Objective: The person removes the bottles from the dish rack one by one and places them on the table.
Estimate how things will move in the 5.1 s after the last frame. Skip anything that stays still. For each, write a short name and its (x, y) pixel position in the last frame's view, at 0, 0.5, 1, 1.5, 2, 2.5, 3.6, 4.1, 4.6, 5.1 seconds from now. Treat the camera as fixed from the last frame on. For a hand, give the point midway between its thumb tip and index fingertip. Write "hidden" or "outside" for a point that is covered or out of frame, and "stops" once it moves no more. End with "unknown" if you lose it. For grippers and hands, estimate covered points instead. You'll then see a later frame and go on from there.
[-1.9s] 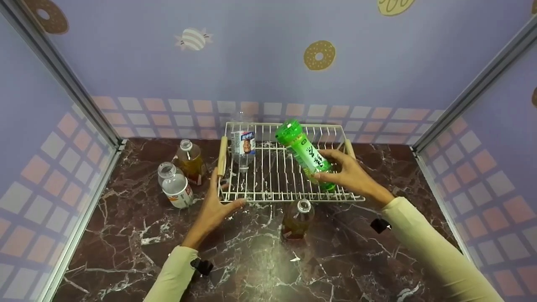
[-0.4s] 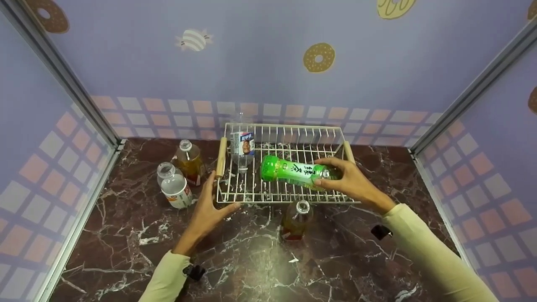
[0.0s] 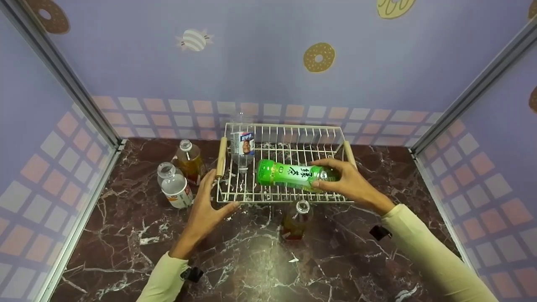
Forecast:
green plastic tea bottle: (295, 174) (292, 177) (287, 187) (283, 202) (281, 214) (281, 218) (277, 216) (258, 210) (226, 207) (203, 204)
left hand: (224, 183) (235, 184) (244, 189) (255, 199) (266, 210) (270, 218) (265, 218) (249, 212) (220, 209) (201, 205)
right hand: (309, 171) (308, 174) (303, 182) (295, 196) (289, 209) (283, 216) (281, 210) (289, 199) (295, 191) (300, 187)

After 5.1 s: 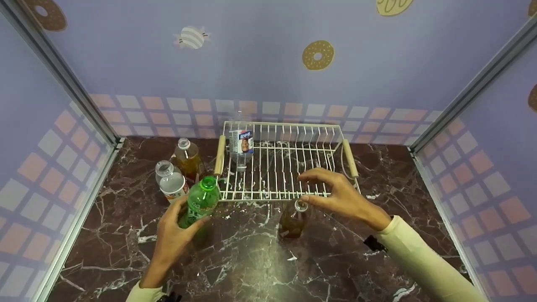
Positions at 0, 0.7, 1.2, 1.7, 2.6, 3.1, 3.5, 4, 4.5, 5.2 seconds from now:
green plastic tea bottle: (200, 203) (176, 207) (169, 207) stops
left hand: (199, 204) (175, 205) (168, 205) (158, 199) (178, 172) (213, 172) (229, 178) (235, 181) (234, 180) (229, 177)
right hand: (298, 186) (303, 184) (308, 183) (310, 185) (313, 181) (316, 179) (316, 177) (313, 174) (308, 172) (303, 165)

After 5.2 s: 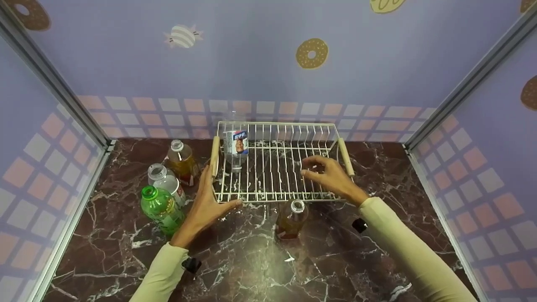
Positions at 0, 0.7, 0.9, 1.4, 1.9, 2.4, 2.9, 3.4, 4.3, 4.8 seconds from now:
clear bottle with blue portrait label: (236, 142) (236, 142) (236, 142) (236, 142) (236, 142) (236, 142) (236, 141) (235, 141) (249, 141) (267, 146)
right hand: (299, 165) (282, 154) (276, 153) (264, 151) (257, 146) (245, 144) (237, 145) (232, 145) (253, 147) (272, 152)

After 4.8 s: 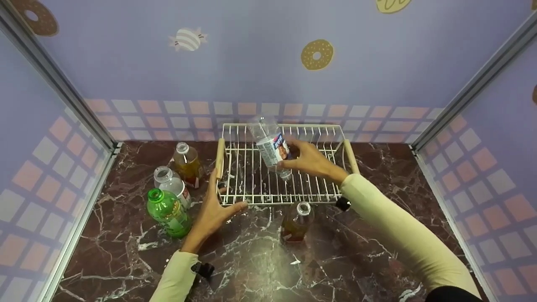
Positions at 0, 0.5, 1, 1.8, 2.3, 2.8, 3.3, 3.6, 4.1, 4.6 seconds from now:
clear bottle with blue portrait label: (272, 148) (285, 153) (290, 162) (289, 167) (288, 170) (280, 179) (276, 195) (273, 203) (271, 211) (267, 212)
left hand: (227, 182) (228, 182) (228, 182) (228, 181) (232, 178) (251, 185) (258, 195) (263, 202) (269, 210) (267, 214)
right hand: (277, 154) (294, 159) (303, 163) (306, 162) (306, 161) (297, 167) (286, 182) (278, 189) (270, 196) (271, 196)

